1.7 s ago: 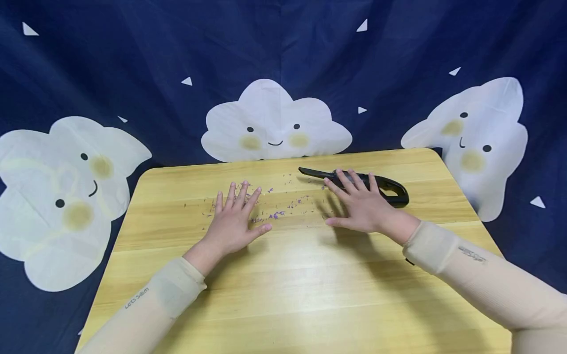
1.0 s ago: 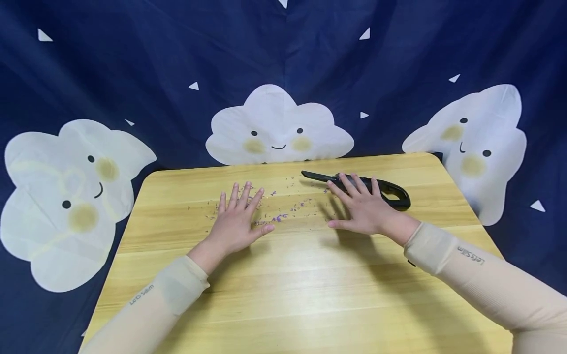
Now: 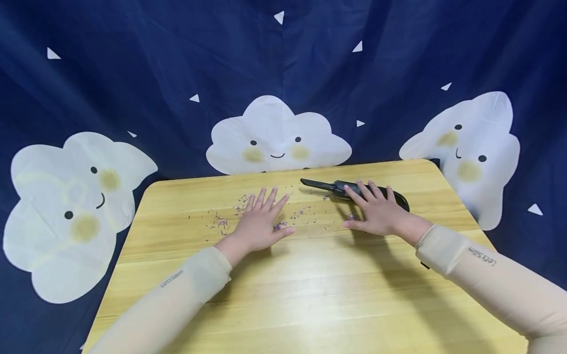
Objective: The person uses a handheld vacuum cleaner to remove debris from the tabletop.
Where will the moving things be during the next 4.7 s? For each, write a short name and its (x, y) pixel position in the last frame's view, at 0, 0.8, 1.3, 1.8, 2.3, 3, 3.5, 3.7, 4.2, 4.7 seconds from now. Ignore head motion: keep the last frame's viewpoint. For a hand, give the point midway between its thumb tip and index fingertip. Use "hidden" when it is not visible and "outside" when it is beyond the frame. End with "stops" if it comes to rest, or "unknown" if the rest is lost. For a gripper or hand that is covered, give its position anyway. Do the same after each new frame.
black handheld vacuum cleaner: (356, 191) (356, 191) (356, 191) (356, 191) (356, 197) (356, 204) (356, 204) (353, 201) (343, 203) (334, 202)
left hand: (289, 212) (315, 204) (321, 199) (321, 200) (322, 200) (323, 204) (323, 205) (321, 201) (317, 200) (306, 204)
right hand: (344, 205) (355, 201) (357, 199) (358, 197) (363, 198) (363, 207) (364, 208) (362, 206) (354, 207) (356, 201)

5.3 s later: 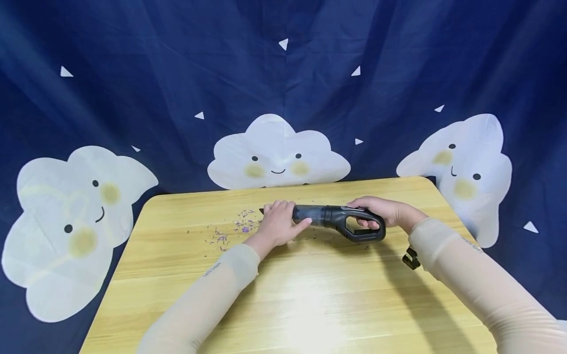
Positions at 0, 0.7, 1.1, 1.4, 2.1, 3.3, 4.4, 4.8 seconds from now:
black handheld vacuum cleaner: (328, 216) (315, 213) (306, 211) (300, 202) (290, 195) (275, 204) (262, 212) (252, 215)
left hand: (301, 213) (289, 202) (280, 198) (277, 188) (267, 183) (254, 190) (246, 199) (237, 201)
right hand: (349, 213) (336, 209) (323, 206) (314, 197) (302, 190) (284, 196) (269, 205) (256, 208)

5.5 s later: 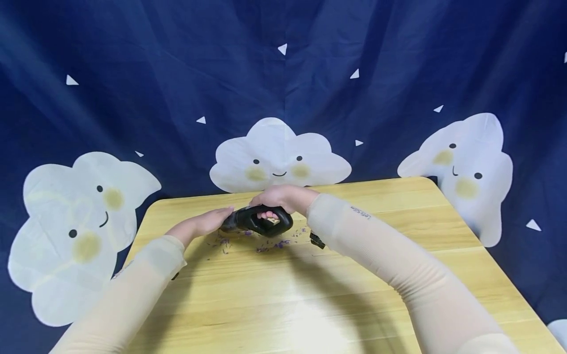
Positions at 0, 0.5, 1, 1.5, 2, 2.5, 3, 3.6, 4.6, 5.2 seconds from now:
black handheld vacuum cleaner: (245, 219) (238, 219) (235, 222) (246, 215) (253, 214) (245, 222) (248, 228) (251, 224) (259, 218) (263, 219)
left hand: (231, 207) (225, 208) (220, 215) (231, 208) (237, 209) (231, 218) (233, 227) (235, 220) (244, 214) unknown
right hand: (248, 210) (240, 212) (239, 216) (252, 207) (258, 207) (252, 215) (254, 219) (256, 216) (265, 209) (268, 209)

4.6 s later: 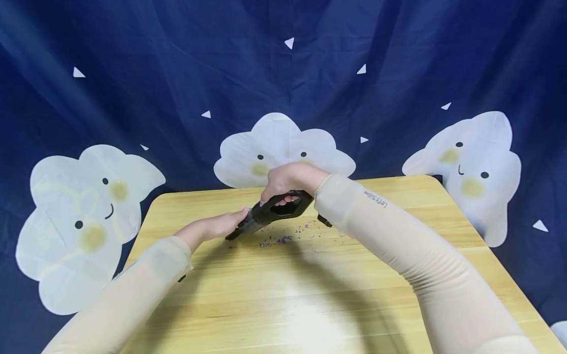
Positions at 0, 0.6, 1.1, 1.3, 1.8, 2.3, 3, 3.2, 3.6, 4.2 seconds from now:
black handheld vacuum cleaner: (263, 213) (267, 215) (266, 204) (267, 203) (274, 198) (273, 196) (274, 193) (277, 193) (281, 192) (286, 195)
right hand: (270, 205) (272, 205) (272, 196) (273, 194) (281, 189) (278, 187) (281, 183) (284, 183) (287, 182) (293, 183)

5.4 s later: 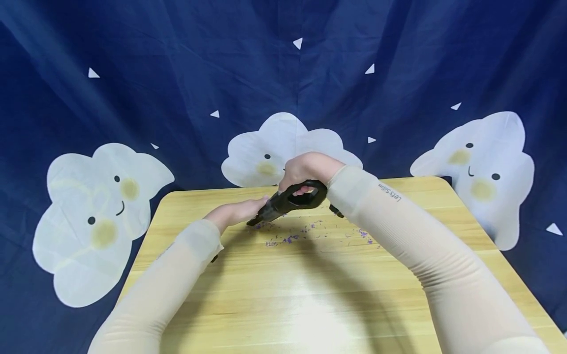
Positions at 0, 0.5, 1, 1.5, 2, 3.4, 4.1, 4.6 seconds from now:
black handheld vacuum cleaner: (281, 204) (281, 207) (284, 207) (287, 204) (290, 202) (300, 198) (303, 197) (308, 196)
left hand: (267, 198) (266, 204) (269, 202) (271, 199) (275, 196) (285, 192) (289, 191) unknown
right hand: (287, 194) (288, 197) (290, 197) (292, 194) (295, 193) (305, 189) (309, 189) (314, 187)

